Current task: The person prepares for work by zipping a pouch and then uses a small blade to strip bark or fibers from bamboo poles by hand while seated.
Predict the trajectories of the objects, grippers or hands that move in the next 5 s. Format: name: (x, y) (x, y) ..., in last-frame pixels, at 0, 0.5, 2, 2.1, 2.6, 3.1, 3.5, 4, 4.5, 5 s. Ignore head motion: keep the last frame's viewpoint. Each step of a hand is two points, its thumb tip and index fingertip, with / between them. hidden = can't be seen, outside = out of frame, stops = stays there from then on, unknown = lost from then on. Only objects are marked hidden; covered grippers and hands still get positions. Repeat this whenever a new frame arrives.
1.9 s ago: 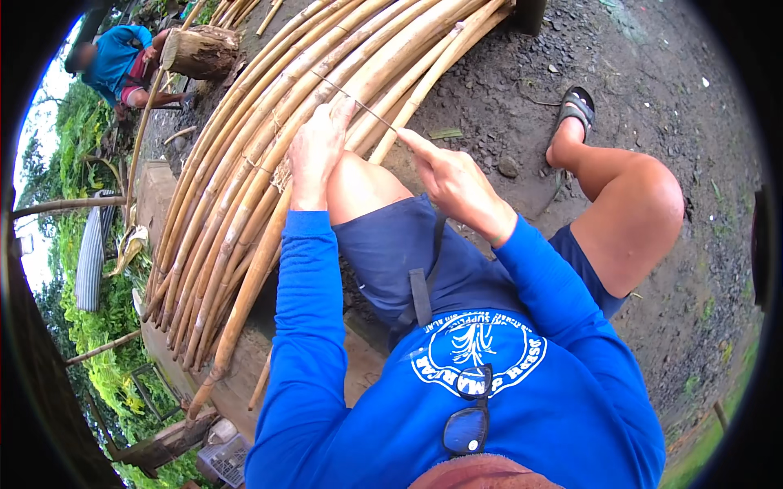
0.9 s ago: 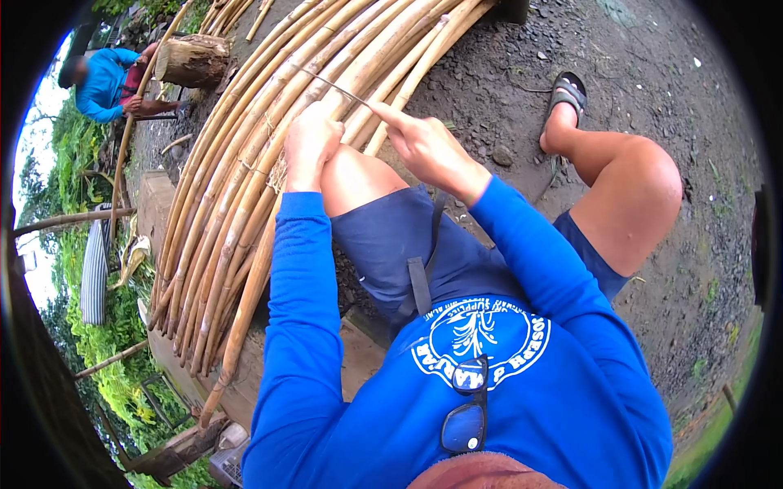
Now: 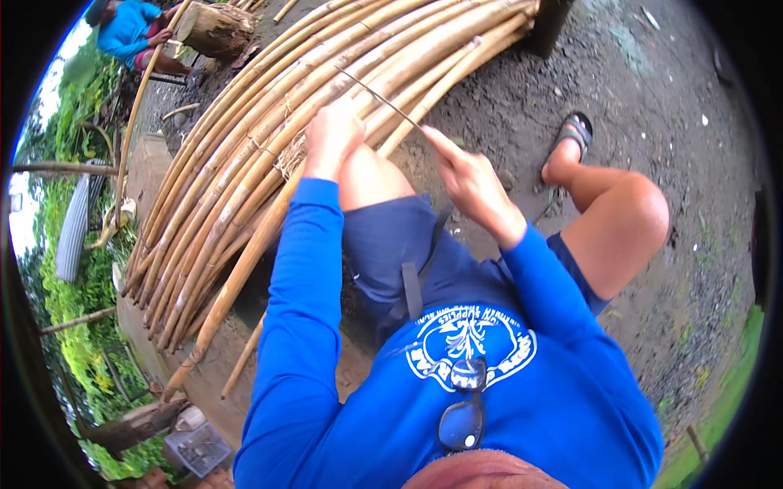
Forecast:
small hand saw with dark handle: (391, 106) (396, 103) (379, 82) (373, 83) (370, 88) (364, 92) (367, 91) (363, 88) (372, 86) (369, 93)
thick tan bamboo pole: (294, 182) (294, 181) (299, 198) (296, 200) (290, 192) (286, 196) (287, 193) (281, 200) stops
left hand: (353, 121)/(351, 110) (360, 117)/(355, 109) (380, 106)/(378, 104) (371, 107)/(371, 107) (361, 109)/(359, 109) (354, 122)/(345, 118) (353, 123)/(345, 117) (355, 121)/(346, 115) (354, 116)/(349, 111) (362, 124)/(348, 116)
right hand: (435, 154)/(422, 125) (440, 159)/(427, 131) (431, 129)/(415, 100) (424, 124)/(409, 101) (417, 133)/(403, 103) (401, 145)/(398, 109) (402, 141)/(400, 110) (406, 133)/(401, 107) (410, 131)/(406, 107) (411, 138)/(403, 113)

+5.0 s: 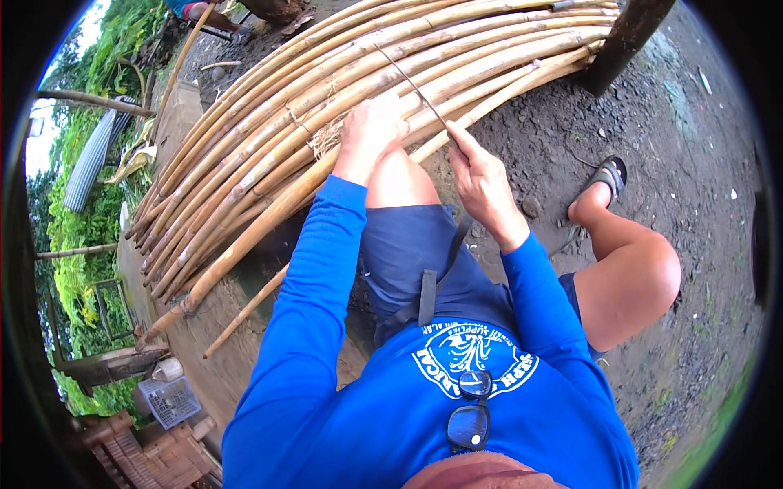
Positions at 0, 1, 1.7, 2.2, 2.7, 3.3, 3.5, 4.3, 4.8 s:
small hand saw with dark handle: (422, 97) (446, 134) (439, 119) (443, 118) (457, 116) (459, 115) (444, 123) (427, 104) (438, 119)
thick tan bamboo pole: (306, 182) (309, 170) (306, 168) (307, 167) (308, 164) (308, 171) (301, 173) (319, 166) (314, 166)
left hand: (405, 124)/(392, 112) (401, 127)/(393, 121) (406, 128)/(396, 126) (405, 127)/(397, 125) (406, 126)/(397, 127) (400, 128)/(386, 103) (391, 137)/(374, 112) (400, 128)/(393, 114) (398, 124)/(391, 113)
right hand: (454, 152)/(452, 125) (472, 181)/(462, 150) (468, 167)/(458, 140) (470, 165)/(463, 137) (484, 163)/(480, 139) (491, 185)/(489, 151) (477, 185)/(472, 155) (461, 166)/(451, 133) (470, 170)/(460, 138)

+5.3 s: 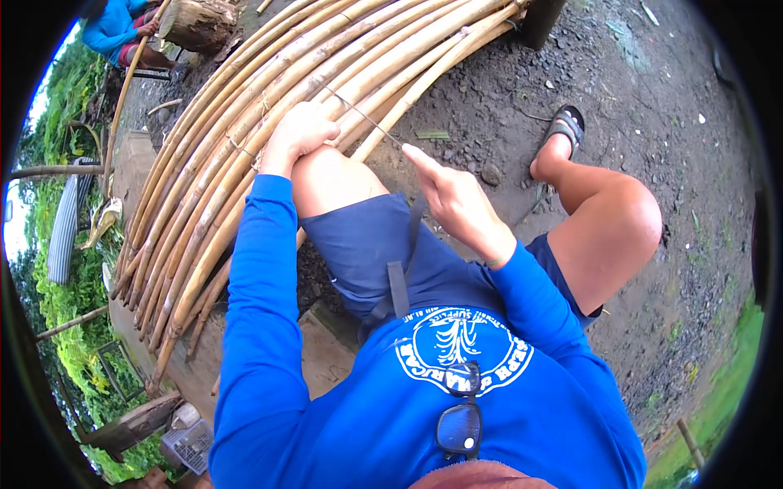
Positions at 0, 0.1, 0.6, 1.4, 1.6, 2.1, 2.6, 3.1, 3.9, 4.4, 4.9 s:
small hand saw with dark handle: (377, 126) (355, 103) (334, 83) (339, 70) (343, 78) (358, 86) (363, 106) (361, 109) (359, 68) (402, 60) outside
thick tan bamboo pole: (254, 188) (252, 185) (248, 190) (254, 180) (252, 183) (260, 194) (263, 187) (263, 174) (263, 183) (260, 175) (266, 191)
left hand: (330, 129)/(321, 126) (334, 127)/(327, 128) (337, 124)/(332, 128) (349, 112)/(340, 115) (346, 119)/(341, 124) (345, 118)/(324, 108) (339, 122)/(332, 106) (336, 126)/(327, 116) (343, 122)/(326, 103) (341, 119)/(325, 115) (276, 214)/(265, 203)
right hand: (417, 167)/(401, 137) (406, 152)/(391, 123) (391, 131)/(374, 105) (384, 111)/(372, 87) (384, 126)/(371, 96) (393, 129)/(385, 103) (407, 160)/(394, 130) (402, 153)/(386, 122) (390, 104)/(385, 78) (433, 116)/(435, 97) (380, 37)/(392, 29)

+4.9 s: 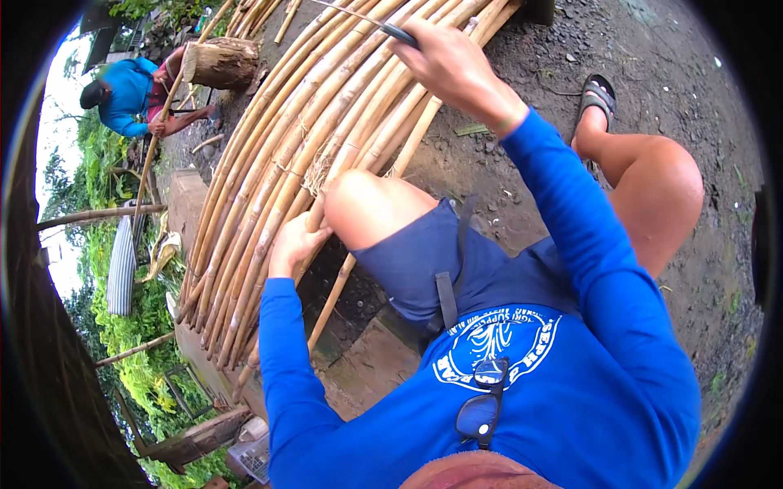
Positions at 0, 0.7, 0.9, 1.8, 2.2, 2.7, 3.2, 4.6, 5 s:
small hand saw with dark handle: (357, 15) (243, 80) (254, 66) (294, 113) (259, 95) (286, 103) (327, 134) (539, 15) (566, 32)
thick tan bamboo pole: (318, 208) (305, 210) (297, 201) (345, 198) (348, 202) (345, 197) (322, 299) hidden (326, 47)
short cut bamboo section: hidden hidden hidden hidden hidden (419, 56) (422, 94) (445, 12) (445, 12)
left hand: (330, 229)/(319, 219) (323, 214)/(315, 215) (306, 233)/(310, 217) (336, 202)/(357, 204) (334, 223)/(351, 220) (347, 219)/(363, 216) (356, 218)/(369, 208) unknown
right hand: (391, 48)/(401, 37) (305, 85)/(305, 87) (303, 67)/(313, 63) (322, 102)/(326, 101) (315, 89)/(324, 85) (336, 93)/(346, 86) (364, 127)/(362, 126) (583, 44)/(587, 42) (604, 63)/(611, 60)

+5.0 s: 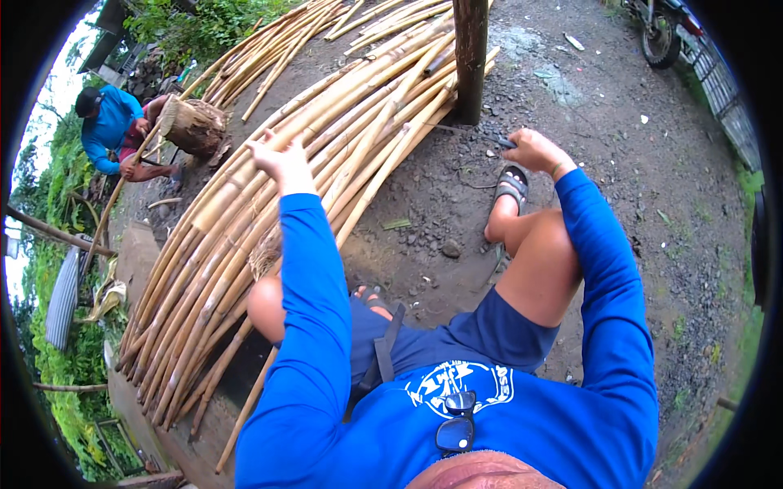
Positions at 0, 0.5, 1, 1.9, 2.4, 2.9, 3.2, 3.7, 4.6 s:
small hand saw with dark handle: (475, 133) (454, 120) (445, 122) (390, 148) (385, 135) (359, 86) (394, 111) (467, 174) (442, 148)
thick tan bamboo pole: (281, 143) (352, 154) (365, 162) (374, 153) (381, 158) (343, 126) hidden hidden hidden
short cut bamboo section: (389, 110) (389, 110) (389, 110) (370, 144) (376, 147) (339, 119) hidden hidden hidden
frayed fiber binding: (263, 254) (263, 254) (263, 254) (263, 254) (263, 254) (263, 254) (263, 254) (263, 254) (239, 332)
left hand: (243, 144)/(256, 135) (342, 160)/(341, 161) (339, 197)/(324, 186) (347, 204)/(341, 197) (345, 227)/(341, 207) (314, 175)/(309, 140) (370, 25)/(361, 6) (316, 296)/(310, 284) (190, 295)/(188, 293)
right hand: (505, 156)/(513, 152) (478, 148)/(490, 154) (471, 149)/(484, 157) (382, 162)/(380, 168) (368, 159)/(369, 165) (342, 105)/(342, 112) (397, 43)/(403, 50) (476, 191)/(482, 185) (484, 161)/(491, 160)

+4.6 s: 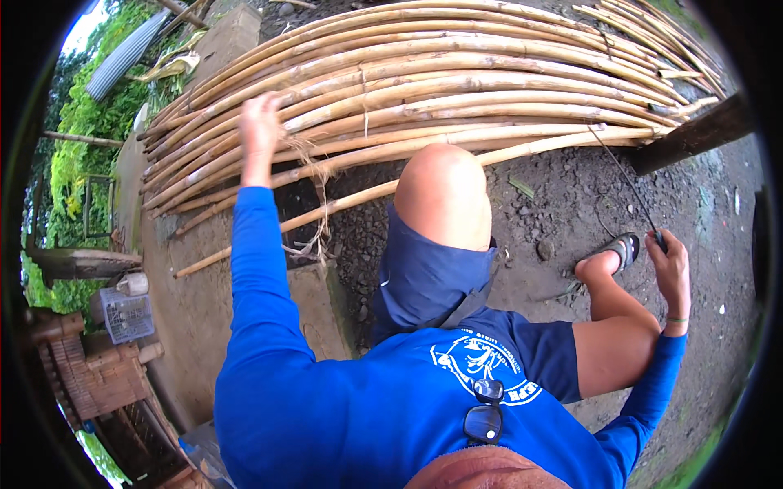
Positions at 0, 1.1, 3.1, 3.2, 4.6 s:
small hand saw with dark handle: (634, 189) (625, 210) (634, 220) (613, 174) (471, 84)
long slender bamboo pole: hidden hidden (429, 66) (404, 66) (446, 49)
right hand: (652, 238)/(653, 241) (638, 254)/(642, 252) (642, 246)/(643, 248) (630, 225)/(629, 223) (472, 108)/(474, 95)

